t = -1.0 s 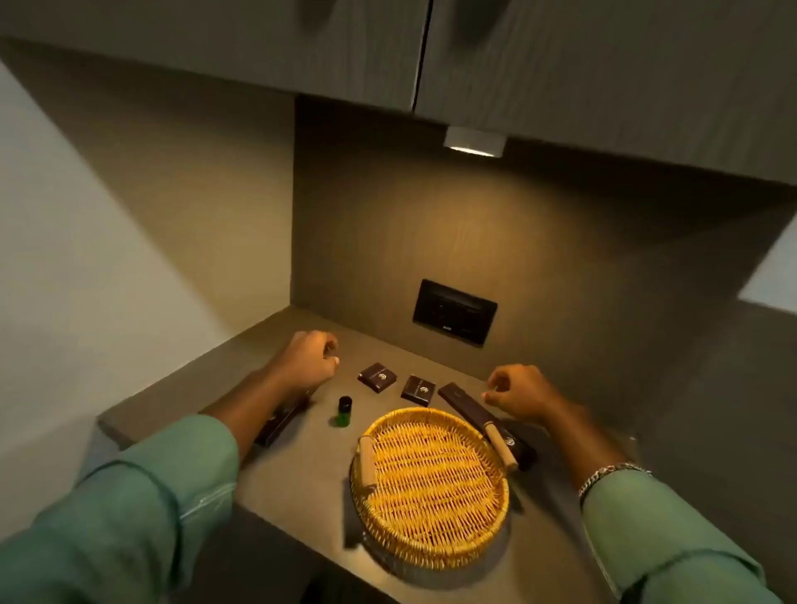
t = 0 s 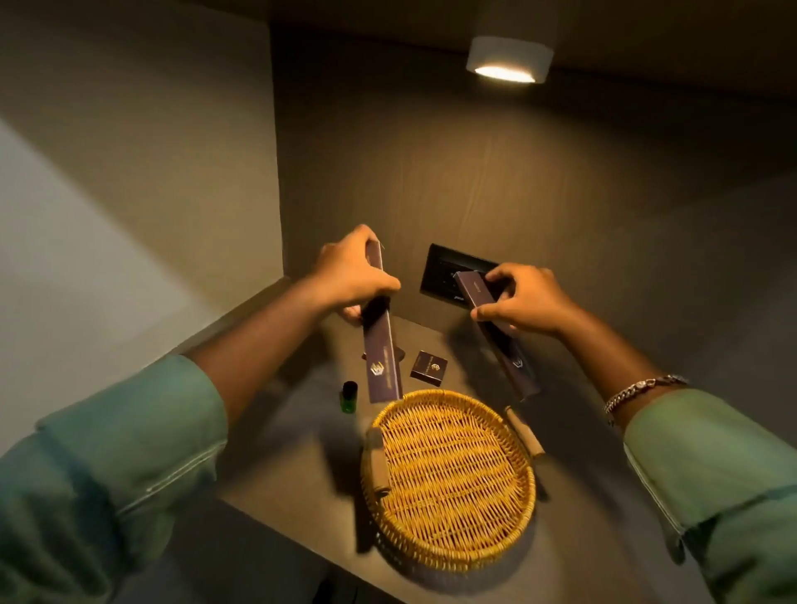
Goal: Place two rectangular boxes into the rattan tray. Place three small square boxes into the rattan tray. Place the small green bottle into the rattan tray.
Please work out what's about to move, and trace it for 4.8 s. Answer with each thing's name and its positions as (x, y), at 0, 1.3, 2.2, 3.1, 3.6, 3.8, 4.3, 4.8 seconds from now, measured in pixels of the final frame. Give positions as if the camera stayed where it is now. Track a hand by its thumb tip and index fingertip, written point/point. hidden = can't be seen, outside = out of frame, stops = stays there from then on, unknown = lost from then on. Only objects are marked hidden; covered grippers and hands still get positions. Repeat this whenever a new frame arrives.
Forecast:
long dark brown box: (379, 326) (417, 472) (402, 455) stops
long dark brown box: (498, 334) (485, 446) hidden (481, 450) stops
small square brown box: (396, 355) (396, 355) (407, 322) (467, 453) (460, 469) (457, 468) (436, 466) (436, 466)
small square brown box: (428, 367) (428, 367) (423, 362) (487, 507) (466, 516) (470, 514) (467, 526) (467, 526)
left hand: (399, 284)/(381, 251) (424, 404)/(394, 370) (404, 340)/(411, 294) (459, 476)/(475, 434) (455, 496)/(463, 447) (457, 482)/(468, 441) (406, 492)/(405, 467) (391, 499)/(389, 476)
right hand: (474, 314)/(486, 278) (450, 413)/(450, 370) (426, 373)/(428, 345) (463, 524)/(486, 476) (445, 518)/(462, 506) (447, 514)/(471, 512) (362, 364)/(368, 354) (340, 387)/(339, 374)

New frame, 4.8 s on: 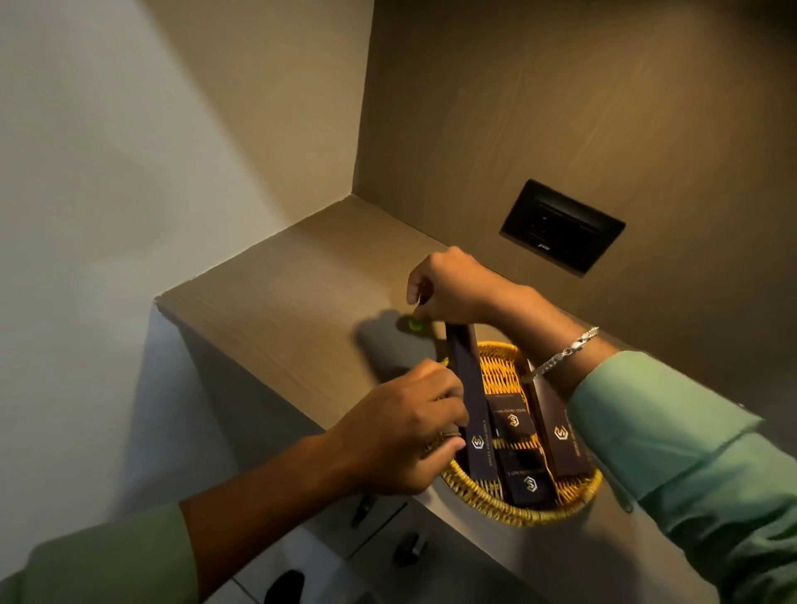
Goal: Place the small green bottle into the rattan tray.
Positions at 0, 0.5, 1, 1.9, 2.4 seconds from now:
small green bottle with black cap: (418, 316) (507, 368) (501, 369) (489, 330) (489, 330)
round rattan tray with wooden handles: (516, 433) (516, 433) (516, 433) (487, 385) (457, 388)
left hand: (463, 439)/(463, 417) (468, 443)/(462, 423) (469, 441)/(463, 426) (424, 335)/(429, 327) (434, 304)/(450, 249)
right hand: (413, 318)/(413, 306) (510, 370)/(501, 361) (502, 384)/(487, 353) (570, 378)/(572, 373) (546, 380)/(600, 364)

